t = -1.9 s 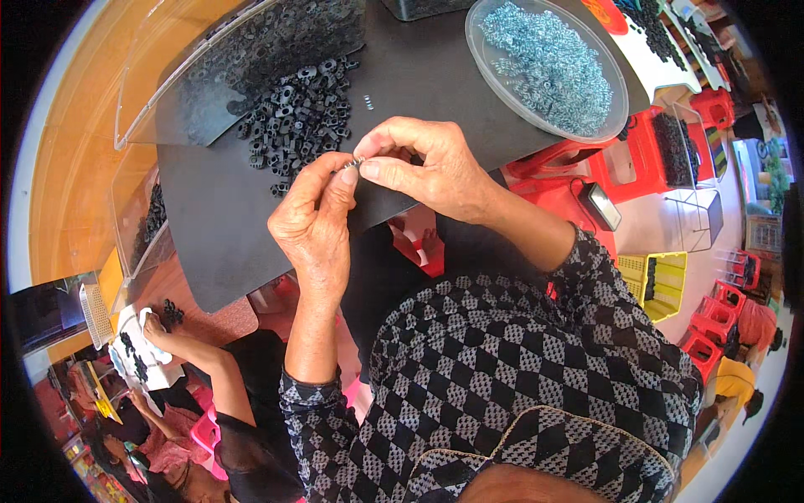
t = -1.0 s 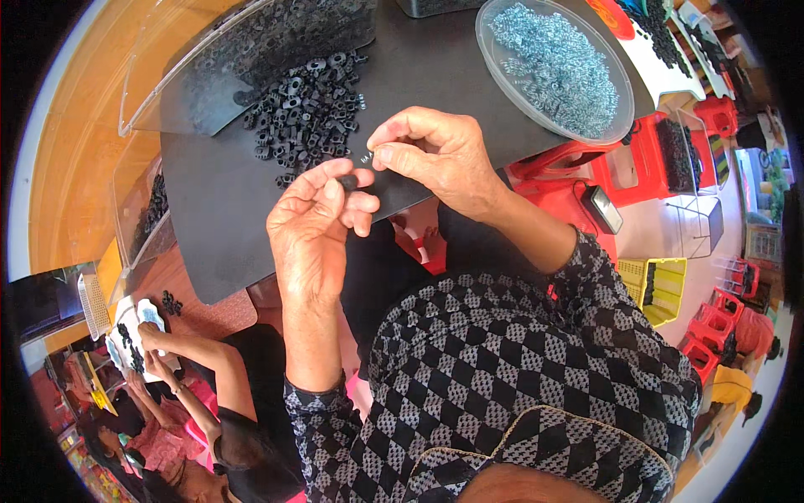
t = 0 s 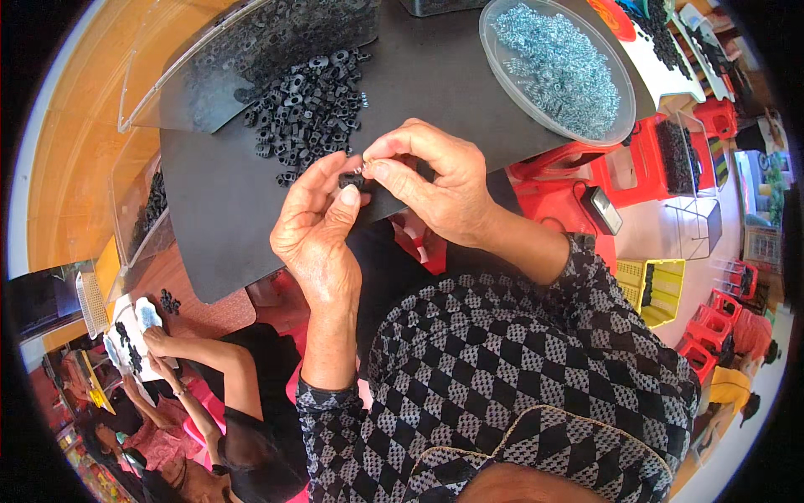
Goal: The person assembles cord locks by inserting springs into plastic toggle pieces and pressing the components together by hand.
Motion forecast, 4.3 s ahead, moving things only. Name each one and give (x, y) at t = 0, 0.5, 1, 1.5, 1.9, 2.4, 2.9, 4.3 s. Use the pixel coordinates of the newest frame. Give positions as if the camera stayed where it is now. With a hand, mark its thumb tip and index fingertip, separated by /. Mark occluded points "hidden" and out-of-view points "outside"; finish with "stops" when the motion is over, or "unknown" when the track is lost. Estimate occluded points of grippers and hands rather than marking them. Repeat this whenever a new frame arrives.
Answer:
black cord lock housing: (352, 182) (355, 185) (357, 193) (359, 202) (348, 206) (333, 204) (335, 198) (362, 204)
black cord lock plunger: hidden hidden hidden hidden hidden (363, 121) (364, 120) (368, 195)
left hand: (356, 186)/(334, 153) (368, 189)/(346, 161) (369, 201)/(354, 179) (362, 209)/(355, 192) (349, 211)/(341, 196) (332, 209)/(327, 194) (332, 202)/(331, 191) (365, 207)/(358, 187)
right hand: (379, 166)/(373, 155) (377, 179)/(383, 169) (380, 180)/(376, 174) (392, 212)/(369, 183) (382, 217)/(357, 195) (367, 130)/(367, 118) (369, 129)/(376, 118) (379, 190)/(383, 180)

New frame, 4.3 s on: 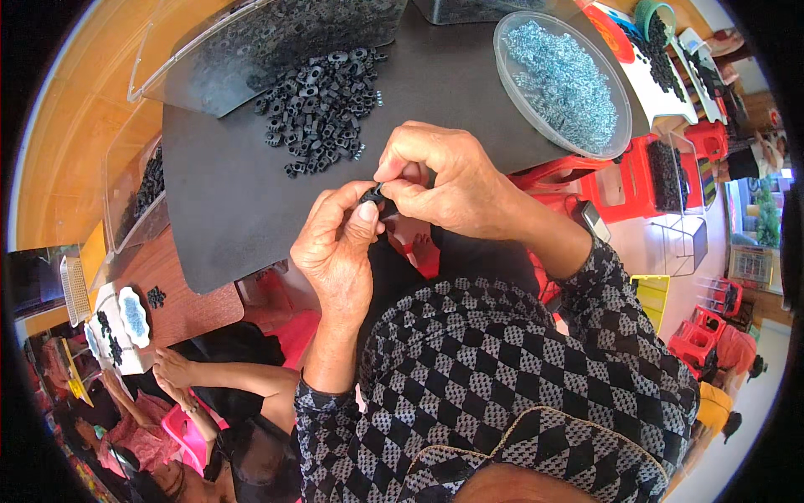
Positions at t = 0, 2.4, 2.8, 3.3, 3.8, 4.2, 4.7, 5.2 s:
black cord lock housing: (371, 200) (383, 211) (362, 199) (360, 190) (368, 201) (371, 207) (375, 216) (378, 210)
black cord lock plunger: (379, 190) (389, 207) (372, 191) (369, 182) (380, 192) (380, 203) (383, 212) (386, 206)
left hand: (373, 203)/(368, 183) (369, 221)/(378, 201) (364, 202)/(359, 186) (361, 193)/(360, 180) (366, 203)/(368, 189) (371, 212)/(371, 196) (373, 223)/(375, 205) (373, 216)/(380, 199)
right hand: (391, 187)/(395, 176) (400, 219)/(415, 209) (391, 206)/(387, 188) (379, 201)/(396, 194) (394, 201)/(415, 203) (393, 211)/(416, 205) (397, 225)/(419, 214) (412, 222)/(422, 218)

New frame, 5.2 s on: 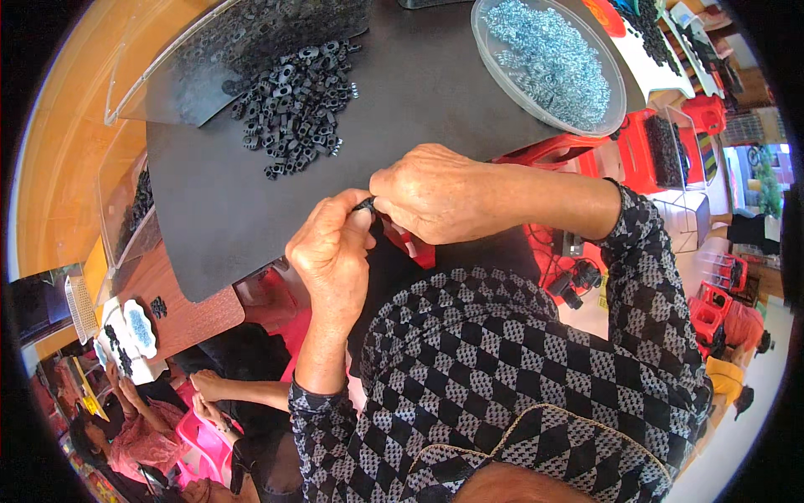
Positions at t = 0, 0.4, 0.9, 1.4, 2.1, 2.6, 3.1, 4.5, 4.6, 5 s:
black cord lock housing: (363, 205) (347, 196) (353, 192) (351, 185) (365, 202) (362, 212) (359, 210) hidden hidden hidden
black cord lock plunger: (371, 200) (353, 184) (351, 185) (345, 177) hidden hidden (353, 202) hidden hidden hidden
left hand: (358, 212)/(364, 194) (348, 200)/(347, 179) (347, 193)/(348, 178) (342, 192)/(340, 176) (343, 193)/(343, 181) (342, 206)/(361, 202) (335, 205)/(358, 202) (288, 201)/(278, 180) (294, 194)/(284, 173) (240, 183)/(234, 167)
right hand: (398, 215)/(409, 210) (380, 202)/(388, 188) (369, 212)/(377, 186) (360, 210)/(353, 164) (364, 221)/(383, 184) (367, 227)/(387, 191) (366, 221)/(389, 197) outside (428, 47)/(423, 35) (428, 105)/(422, 94)

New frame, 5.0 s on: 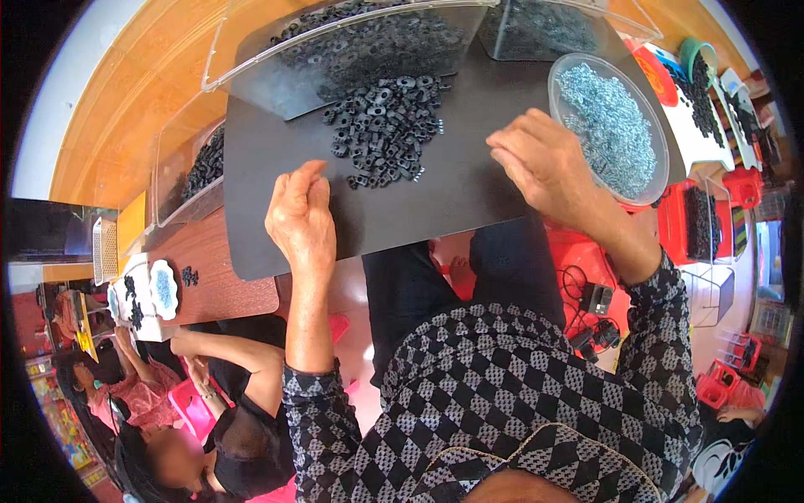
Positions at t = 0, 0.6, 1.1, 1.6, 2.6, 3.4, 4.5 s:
small metal spring: (441, 126) (441, 126) (441, 126) (441, 126) (447, 147) hidden hidden
black cord lock housing: hidden hidden (404, 190) (407, 198) (414, 203) hidden (416, 206)
left hand: (320, 181)/(317, 165) (331, 143)/(322, 144) (405, 199)/(397, 183) (417, 208)/(403, 190) (419, 210)/(408, 194) (428, 216)/(423, 203) (419, 212)/(408, 192)
right hand: (504, 153)/(501, 142) (460, 169)/(460, 159) (423, 194)/(422, 191) (429, 201)/(427, 204) (460, 152)/(468, 148) (446, 244)/(432, 203) (464, 163)/(460, 153)

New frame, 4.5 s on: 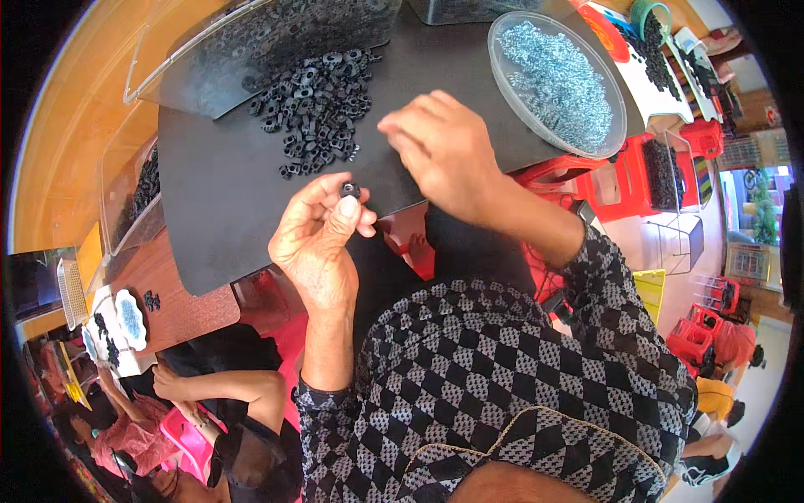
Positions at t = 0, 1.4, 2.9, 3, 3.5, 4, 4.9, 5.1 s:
black cord lock housing: (350, 190) (361, 185) (377, 201) (378, 204) (379, 205) (375, 204) (378, 198) (377, 195)
black cord lock plunger: hidden (373, 165) (380, 189) (382, 191) (384, 194) (381, 195) (380, 190) (380, 188)
left hand: (354, 196)/(341, 177) (365, 190)/(353, 173) (384, 203)/(375, 188) (386, 205)/(377, 190) (388, 216)/(377, 198) (381, 211)/(381, 200) (385, 201)/(378, 191) (389, 203)/(378, 189)
right hand: (399, 136)/(393, 126) (386, 164)/(375, 152) (392, 186)/(400, 178) (396, 190)/(404, 181) (401, 195)/(406, 185) (393, 210)/(413, 195) (398, 215)/(392, 186) (395, 210)/(391, 179)

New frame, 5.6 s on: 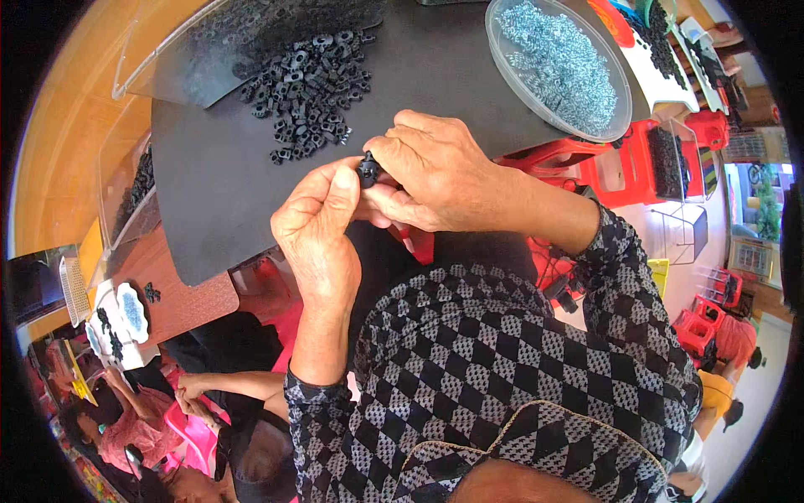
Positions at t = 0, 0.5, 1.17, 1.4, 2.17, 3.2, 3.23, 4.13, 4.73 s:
black cord lock housing: hidden hidden hidden (257, 109) (267, 170) (320, 183) (321, 183) (337, 177) (347, 173)
left hand: (344, 168)/(361, 163) (356, 179)/(364, 174) (241, 150)/(235, 133) (263, 114)/(248, 104) (261, 171)/(258, 161) (316, 189)/(310, 174) (318, 188)/(312, 173) (348, 182)/(336, 164) (345, 178)/(340, 162)
right hand: (382, 189)/(378, 152) (390, 183)/(389, 156) outside outside (372, 132)/(364, 115) (364, 141)/(368, 134) (364, 141)/(368, 134) (377, 218)/(344, 173) (381, 94)/(376, 80)

